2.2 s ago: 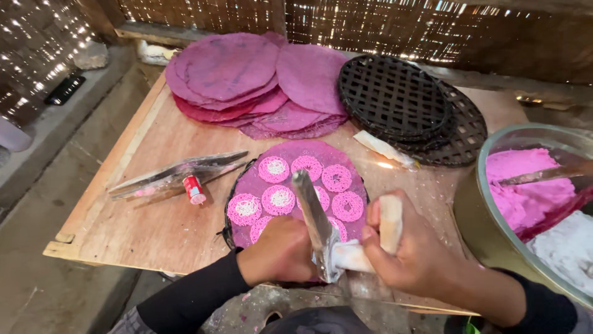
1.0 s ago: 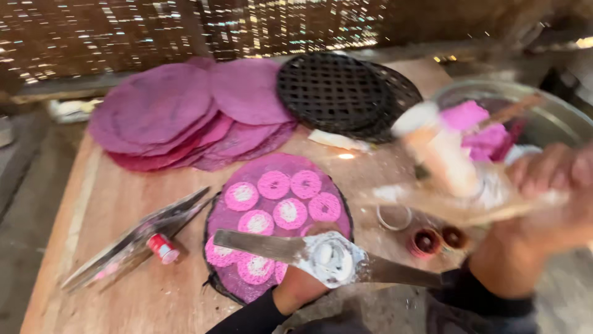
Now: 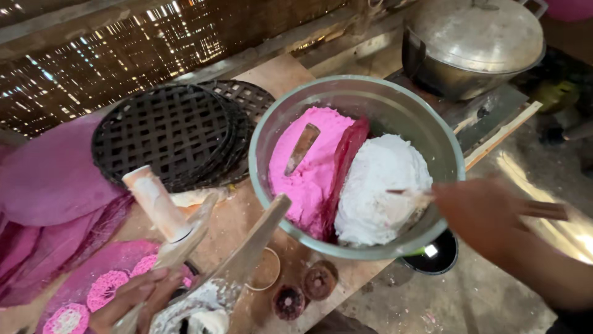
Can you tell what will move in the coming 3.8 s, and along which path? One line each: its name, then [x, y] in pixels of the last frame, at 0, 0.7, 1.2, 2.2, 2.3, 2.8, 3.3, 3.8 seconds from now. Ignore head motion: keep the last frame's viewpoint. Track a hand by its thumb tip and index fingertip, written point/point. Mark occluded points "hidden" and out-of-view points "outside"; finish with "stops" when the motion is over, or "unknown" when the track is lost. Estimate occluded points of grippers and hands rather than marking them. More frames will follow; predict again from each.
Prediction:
dark-handled dough press barrel: [196, 312] [183, 320] [185, 320] [177, 288] [151, 274] [164, 267] [65, 285] hidden
pale wooden press plunger: [179, 241] [175, 249] [165, 250] [113, 249] [90, 250] [105, 243] [143, 222] [182, 285]
wooden-handled knife for white dough: [463, 200] [427, 185] [448, 219] [263, 310] [277, 301] [273, 283] [426, 226] [418, 213]
left hand: [155, 305]/[153, 283] [151, 311]/[143, 288] [170, 282]/[162, 271] [171, 268]/[149, 258] [160, 262]/[118, 250] [176, 265]/[130, 245] [87, 221]/[48, 210] [127, 221]/[101, 208]
right hand: [442, 199]/[449, 202] [402, 205]/[397, 199] [410, 242]/[411, 236] outside/[246, 308] outside/[271, 309] [253, 306]/[259, 292] [394, 229]/[400, 227] [376, 273]/[387, 279]

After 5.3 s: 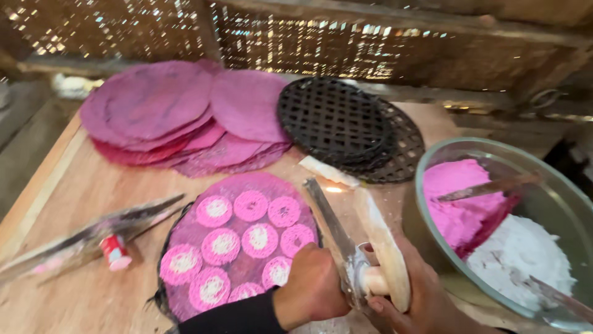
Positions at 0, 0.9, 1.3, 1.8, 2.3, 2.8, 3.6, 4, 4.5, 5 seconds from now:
dark-handled dough press barrel: [356, 274] [302, 223] [296, 225] [293, 218] [283, 201] [275, 192] [246, 192] [242, 163] [358, 179] [365, 182]
pale wooden press plunger: [387, 264] [328, 209] [319, 215] [319, 207] [305, 190] [298, 183] [265, 179] [267, 149] [344, 177] [354, 182]
left hand: [347, 291]/[343, 277] [224, 170]/[245, 181] [224, 184]/[235, 198] [219, 170]/[231, 187] [215, 156]/[225, 170] [208, 152]/[218, 167] [168, 156]/[179, 169] [128, 121]/[156, 119] [136, 295]/[108, 288] outside/[168, 327]
right hand: [378, 296]/[387, 230] [353, 216]/[359, 241] [338, 220]/[353, 239] [338, 212]/[344, 218] [322, 191]/[335, 201] [311, 185]/[321, 190] [276, 177]/[295, 197] [284, 172]/[284, 159] [341, 206]/[366, 195] [345, 215]/[371, 205]

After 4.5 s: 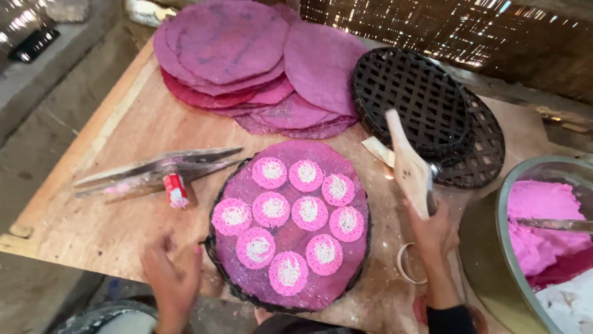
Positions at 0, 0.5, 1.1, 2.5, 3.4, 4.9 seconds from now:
dark-handled dough press barrel: [430, 176] [431, 181] [426, 189] stops
pale wooden press plunger: [410, 170] [414, 178] [410, 187] stops
small red cup with dark stains: [431, 308] [431, 308] [431, 308] [434, 319] [232, 180] [248, 192]
small coral red cup: hidden hidden hidden hidden [182, 252] [350, 298]
left hand: [198, 244]/[173, 232] [235, 296]/[218, 279] [189, 201]/[182, 206] [315, 141]/[301, 126] [158, 240]/[188, 239] [280, 246]/[284, 235]
right hand: [405, 201]/[435, 196] [403, 210]/[432, 206] [361, 308]/[367, 286] [442, 314]/[437, 305] [234, 172]/[234, 165] [352, 287]/[350, 279]

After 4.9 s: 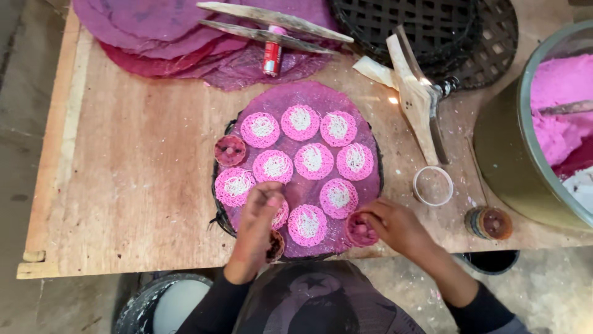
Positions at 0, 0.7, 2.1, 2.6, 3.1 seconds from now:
round woven tray of pink cakes: [298, 172] [298, 172] [289, 174] [221, 166] [82, 35]
small red cup with dark stains: [230, 150] [230, 150] [204, 153] [71, 145] outside
small orange cup with dark stains: [272, 246] [265, 250] [243, 248] [145, 275] outside
small bright pink cup: [360, 233] [342, 234] [325, 234] [273, 242] [138, 135]
small coral red cup: [363, 226] [372, 135] [309, 98] [241, 63] outside
left hand: [278, 198]/[279, 186] [198, 234]/[199, 233] [201, 230]/[204, 225] [61, 275]/[76, 251] [37, 254]/[96, 211]
right hand: [363, 215]/[359, 208] [383, 130]/[383, 124] [365, 136]/[352, 134] [319, 106]/[298, 101] outside

